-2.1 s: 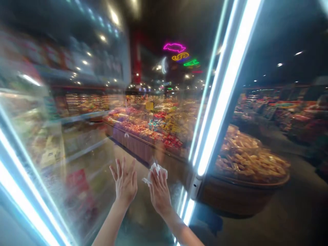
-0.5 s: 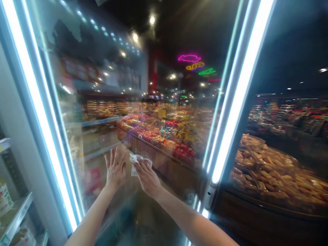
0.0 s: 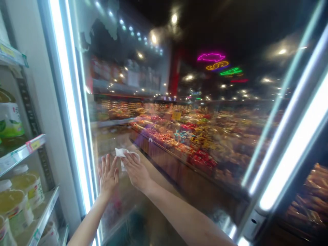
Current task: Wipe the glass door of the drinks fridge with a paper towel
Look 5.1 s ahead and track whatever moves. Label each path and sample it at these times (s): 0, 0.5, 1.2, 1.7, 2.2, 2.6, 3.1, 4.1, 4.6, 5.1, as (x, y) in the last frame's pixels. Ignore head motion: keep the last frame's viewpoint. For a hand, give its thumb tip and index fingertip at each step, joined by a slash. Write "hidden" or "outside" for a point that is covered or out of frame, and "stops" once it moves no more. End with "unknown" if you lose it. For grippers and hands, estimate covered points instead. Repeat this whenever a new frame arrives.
white paper towel: (126, 158) (129, 118) (159, 138) (205, 141) (228, 115) (190, 118) (146, 120) (148, 92) (216, 75) (217, 125)
left hand: (117, 169)/(116, 157) (110, 164)/(108, 153) (143, 153)/(146, 141) (177, 156)/(185, 142) (174, 151)/(182, 135) (152, 143)/(156, 127) (127, 136)/(125, 121) unknown
right hand: (129, 167)/(120, 157) (126, 137)/(119, 123) (161, 152)/(152, 139) (200, 156)/(198, 140) (211, 139)/(213, 119) (179, 141)/(176, 122) (144, 138)/(137, 123) (143, 112)/(137, 94) (194, 101)/(198, 72) (208, 136)/(216, 113)

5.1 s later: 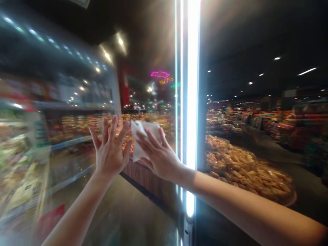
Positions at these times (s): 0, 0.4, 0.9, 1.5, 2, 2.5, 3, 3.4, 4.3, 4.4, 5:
white paper towel: (145, 139) (142, 165) (146, 157) (89, 188) (45, 169) (73, 185) (131, 210) (164, 215) (135, 224) (131, 210) (78, 237)
left hand: (130, 143)/(128, 123) (124, 173)/(124, 156) (111, 189)/(108, 173) (67, 198)/(58, 183) (45, 212)/(31, 199) (63, 218)/(44, 206) (110, 220)/(103, 204) (137, 216)/(138, 201) (106, 232)/(106, 216) (101, 231)/(100, 215) (61, 241)/(51, 227)
right hand: (143, 150)/(139, 129) (140, 172)/(136, 154) (134, 182)/(134, 167) (88, 196)/(80, 184) (47, 196)/(34, 182) (76, 204)/(62, 192) (125, 217)/(121, 207) (157, 218)/(155, 203) (129, 234)/(128, 218) (123, 228)/(124, 211) outside/(70, 243)

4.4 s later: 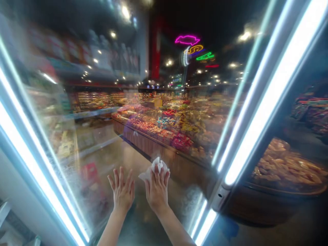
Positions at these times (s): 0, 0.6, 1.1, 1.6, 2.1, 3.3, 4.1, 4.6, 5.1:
white paper towel: (156, 172) (114, 183) (88, 186) (119, 196) (197, 194) (152, 206) (156, 189) (164, 126) (168, 75)
left hand: (131, 182)/(131, 171) (102, 183)/(94, 173) (91, 197)/(78, 192) (118, 204)/(107, 202) (154, 197)/(147, 188) (124, 191)/(118, 180) (131, 184)/(129, 173) (127, 146)/(132, 133) (130, 132)/(131, 115)
right hand: (149, 183)/(151, 171) (115, 194)/(109, 186) (92, 191)/(83, 187) (129, 200)/(113, 198) (188, 206)/(192, 193) (153, 217)/(147, 206) (160, 198)/(150, 188) (163, 146)/(153, 124) (160, 111)/(153, 77)

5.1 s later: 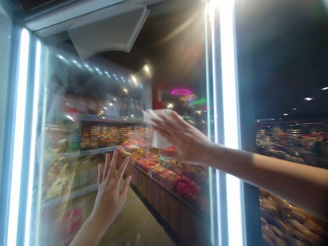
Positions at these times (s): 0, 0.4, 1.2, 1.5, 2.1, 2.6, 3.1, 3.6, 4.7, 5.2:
white paper towel: (161, 127) (150, 137) (98, 131) (80, 134) (84, 100) (111, 138) (146, 145) (193, 107) (131, 186) (134, 179)
left hand: (127, 176)/(128, 159) (118, 162)/(115, 145) (85, 156)/(83, 143) (80, 160)/(76, 146) (76, 167)/(71, 153) (102, 160)/(97, 142) (124, 159)/(122, 140) (149, 149)/(149, 129) (100, 185)/(97, 166) (100, 200)/(93, 179)
right hand: (157, 157)/(149, 128) (152, 160)/(138, 134) (102, 152)/(91, 128) (77, 147)/(71, 127) (78, 132)/(72, 110) (115, 169)/(99, 136) (148, 172)/(133, 136) (169, 140)/(181, 106) (106, 202)/(120, 174) (109, 205)/(121, 177)

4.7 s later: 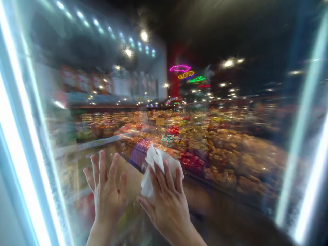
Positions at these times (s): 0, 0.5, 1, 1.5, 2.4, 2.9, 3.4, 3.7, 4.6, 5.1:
white paper towel: (161, 170) (164, 163) (232, 178) (238, 172) (189, 170) (122, 171) (88, 193) (91, 177) (185, 175) (245, 173)
left hand: (123, 173)/(117, 154) (125, 187)/(116, 168) (150, 204)/(146, 186) (179, 209)/(180, 190) (142, 207)/(133, 189) (121, 217)/(108, 202) (117, 228)/(102, 221) (117, 230)/(103, 222) (178, 244)/(173, 228) (182, 220)/(176, 199)
right hand: (136, 189)/(147, 159) (140, 191)/(150, 162) (201, 207)/(224, 180) (220, 197)/(238, 175) (178, 196)/(182, 172) (125, 192)/(118, 171) (92, 196)/(80, 187) (99, 191)/(85, 178) unknown

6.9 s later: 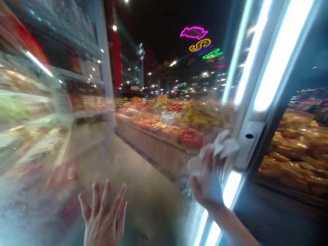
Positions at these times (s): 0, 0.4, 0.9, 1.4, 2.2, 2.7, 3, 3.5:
white paper towel: (214, 154) (156, 216) (137, 208) (117, 182) (83, 181) (45, 158) (56, 202) (121, 214)
left hand: (118, 202)/(125, 188) (109, 217)/(112, 206) (96, 211)/(95, 200) (80, 201)/(74, 186) (71, 205)/(59, 191) (60, 212)/(42, 201) (49, 223)/(23, 216) (72, 216)/(56, 207)
right hand: (185, 177)/(205, 158) (142, 234)/(153, 207) (131, 235)/(129, 202) (124, 209)/(107, 189) (93, 202)/(71, 174) (60, 183)/(34, 160) (71, 212)/(44, 198) (129, 227)/(110, 202)

